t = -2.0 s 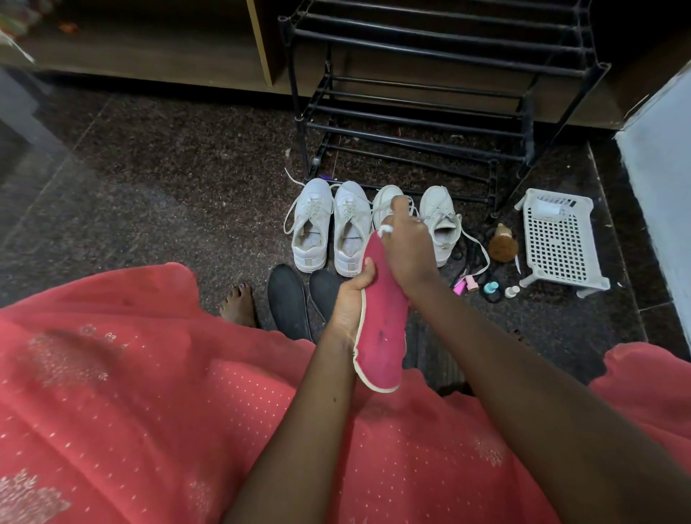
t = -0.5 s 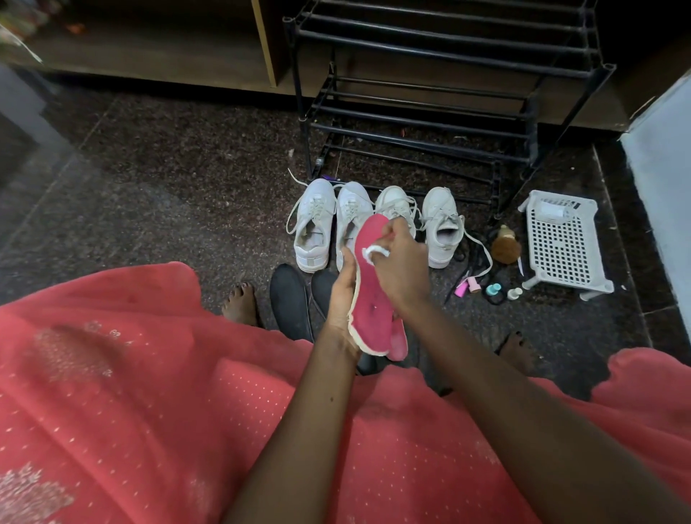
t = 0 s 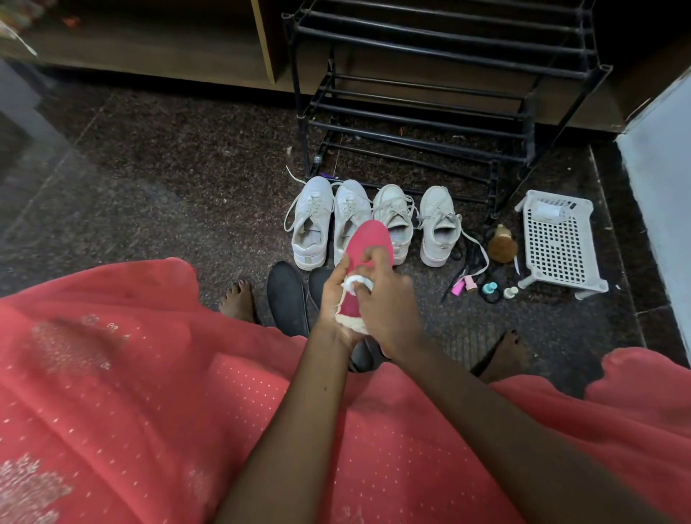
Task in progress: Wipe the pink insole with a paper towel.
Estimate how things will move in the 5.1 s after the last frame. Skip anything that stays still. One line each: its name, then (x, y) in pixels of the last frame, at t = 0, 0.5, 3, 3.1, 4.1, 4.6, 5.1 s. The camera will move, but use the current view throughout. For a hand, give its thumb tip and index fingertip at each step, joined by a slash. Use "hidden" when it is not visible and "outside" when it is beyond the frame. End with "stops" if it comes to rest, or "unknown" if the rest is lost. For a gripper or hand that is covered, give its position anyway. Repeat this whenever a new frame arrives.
pink insole: (363, 265) (353, 271) hidden hidden hidden hidden (365, 318)
white paper towel: (356, 283) (352, 287) (333, 310) (333, 311) (332, 321) (380, 245) (396, 240)
right hand: (359, 280)/(357, 257) (357, 286)/(358, 264) (343, 309)/(335, 290) unknown

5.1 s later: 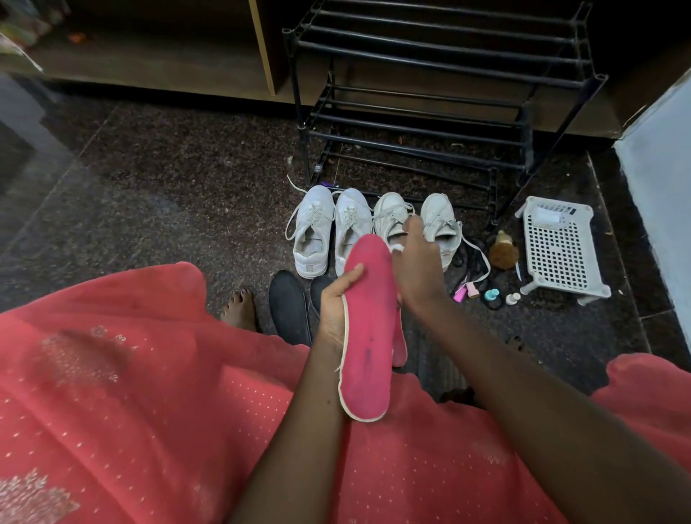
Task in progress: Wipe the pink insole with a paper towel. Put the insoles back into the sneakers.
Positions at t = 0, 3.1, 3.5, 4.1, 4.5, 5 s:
pink insole: (368, 327) (427, 320) stops
pink insole: (399, 344) hidden hidden (407, 282) (355, 266) (355, 266)
white paper towel: (397, 248) (547, 211) (553, 214) (553, 214) hidden hidden
left hand: (368, 265)/(391, 274) (535, 214)/(535, 214) (527, 220)/(530, 216) (381, 269)/(387, 258) (285, 311)/(280, 302) (278, 308)/(275, 309)

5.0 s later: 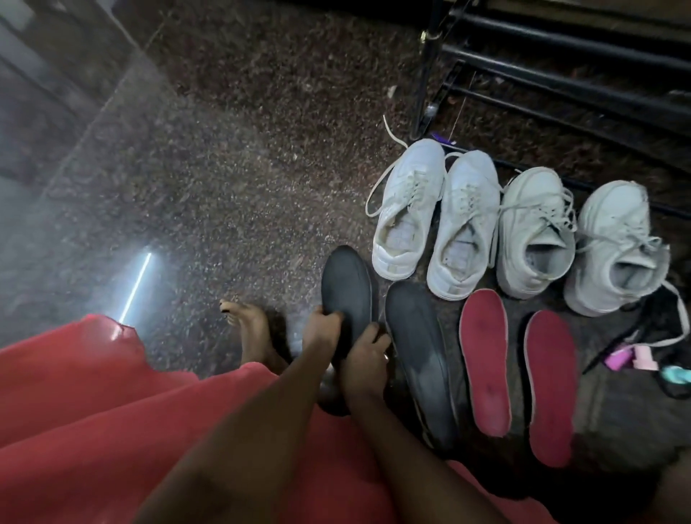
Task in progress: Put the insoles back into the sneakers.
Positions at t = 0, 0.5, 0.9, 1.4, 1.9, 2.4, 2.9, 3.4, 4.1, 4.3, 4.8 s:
black insole: (348, 308) (394, 271) (419, 248) (435, 267) (529, 275) (490, 291) (426, 259) (418, 282) (411, 267) (408, 265) (410, 262)
white sneaker: (408, 208) (408, 208) (408, 202) (405, 211) (404, 214) (405, 215) (404, 222) (404, 228) (405, 235) stops
left hand: (339, 315)/(334, 310) (352, 214)/(405, 240) (370, 208)/(368, 219) (396, 249)/(392, 212) (400, 224)/(425, 199) (398, 214)/(402, 199) (404, 233)/(396, 227) (404, 236)/(398, 230) (405, 236)/(406, 224) stops
right hand: (344, 353)/(372, 331) (386, 309)/(392, 315) (413, 272)/(430, 286) (432, 266)/(442, 267) (510, 281)/(532, 299) (468, 310)/(481, 318) (411, 278)/(411, 276) (402, 296)/(411, 315) (424, 276)/(441, 270) (410, 273)/(428, 269) (442, 276)/(440, 273)

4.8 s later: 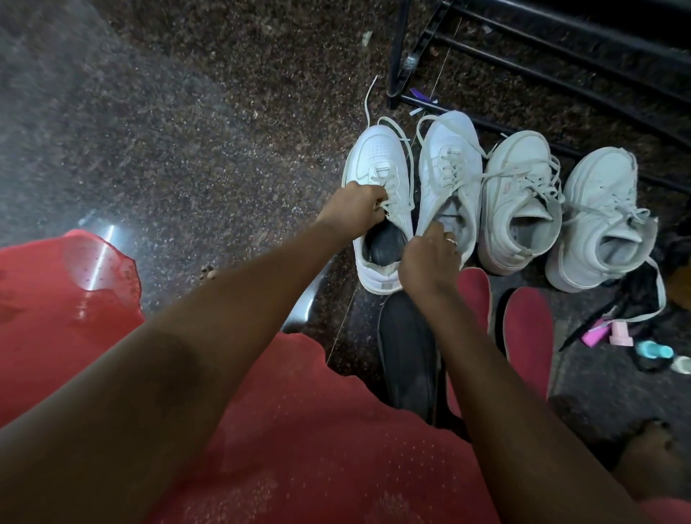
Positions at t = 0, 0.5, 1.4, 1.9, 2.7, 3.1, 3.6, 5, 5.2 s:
black insole: (409, 357) (409, 357) (409, 357) (409, 357) (409, 357) (414, 346) (402, 343) (548, 289) (543, 285)
white sneaker: (381, 205) (381, 204) (384, 205) (382, 203) (379, 190) (381, 181) stops
left hand: (375, 209)/(381, 198) (375, 207)/(377, 202) (374, 208)/(380, 199) (374, 204)/(379, 198) (357, 222)/(361, 207) (395, 332)/(376, 332) (376, 326)/(377, 331) (443, 199)/(463, 176) (444, 208)/(465, 178)
right hand: (420, 252)/(418, 249) (410, 300)/(414, 296) (401, 258)/(397, 251) (392, 264)/(386, 258) (408, 274)/(395, 238) (371, 393)/(422, 371) (382, 382)/(427, 360) (543, 321)/(546, 317) (544, 316)/(551, 313)

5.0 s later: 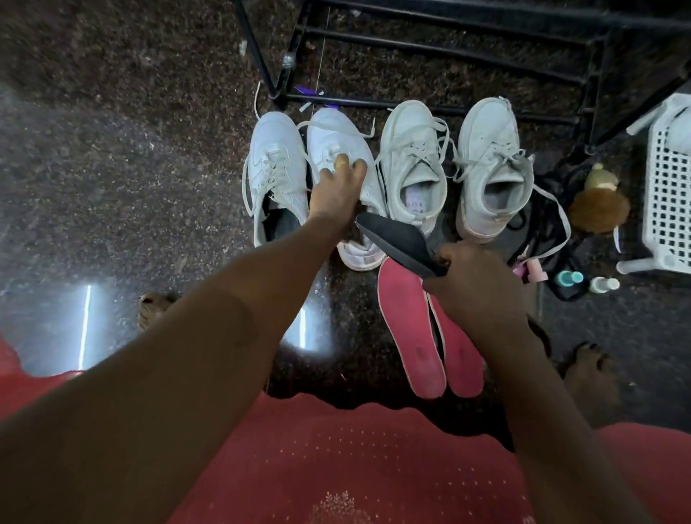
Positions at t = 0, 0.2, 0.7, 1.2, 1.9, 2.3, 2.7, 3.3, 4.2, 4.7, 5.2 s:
pink insole: (410, 327) (410, 327) (410, 327) (410, 327) (410, 327) (410, 327) (410, 327) (410, 327) (408, 329) (411, 320) (438, 268)
black insole: (408, 248) (404, 246) (358, 225) (389, 280) (353, 231) (356, 237) (350, 233) stops
white sneaker: (345, 178) (345, 178) (343, 180) (341, 181) (344, 196) (344, 200) (342, 197) (339, 196) (330, 184) (354, 178) (354, 178)
left hand: (338, 186)/(352, 159) (343, 193)/(354, 161) (350, 195)/(346, 174) (350, 202)/(347, 196) (353, 202)/(346, 203) (351, 199)/(348, 199) (347, 193)/(347, 191) (344, 194)/(347, 191) (349, 202)/(357, 188) (402, 316)/(382, 301) (408, 236)/(436, 257)
right hand: (427, 279)/(431, 274) (426, 274)/(433, 269) (387, 237)/(382, 226) (360, 237)/(367, 239) (367, 239)/(387, 228) (381, 239)/(393, 240) (384, 238)/(388, 231) (337, 297)/(362, 272) (413, 322)/(434, 309) (395, 358)/(436, 345) (441, 305)/(449, 321)

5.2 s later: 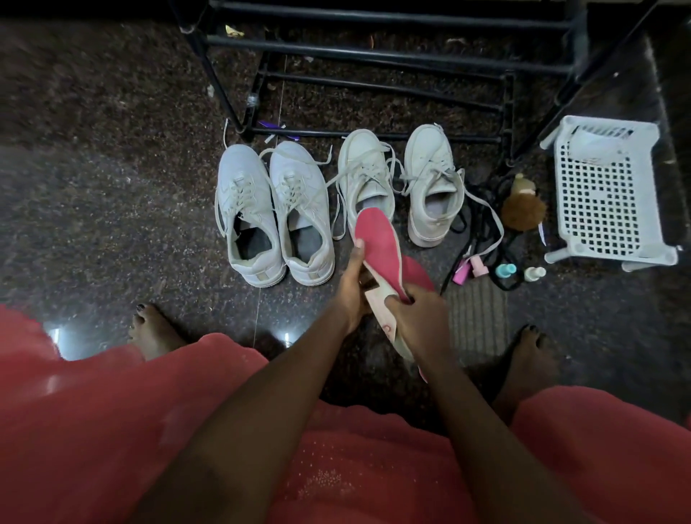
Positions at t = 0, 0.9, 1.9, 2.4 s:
pink insole: (384, 265) (405, 215) (373, 190) hidden
off-white sneaker: (366, 178) (366, 178) (366, 193) (362, 189)
left hand: (362, 242)/(388, 259) (365, 185)/(358, 161) (359, 199)/(360, 200) (364, 196)/(364, 198)
right hand: (394, 298)/(401, 311) (401, 258)/(413, 260) (386, 200)/(387, 207) (374, 205)/(378, 200)

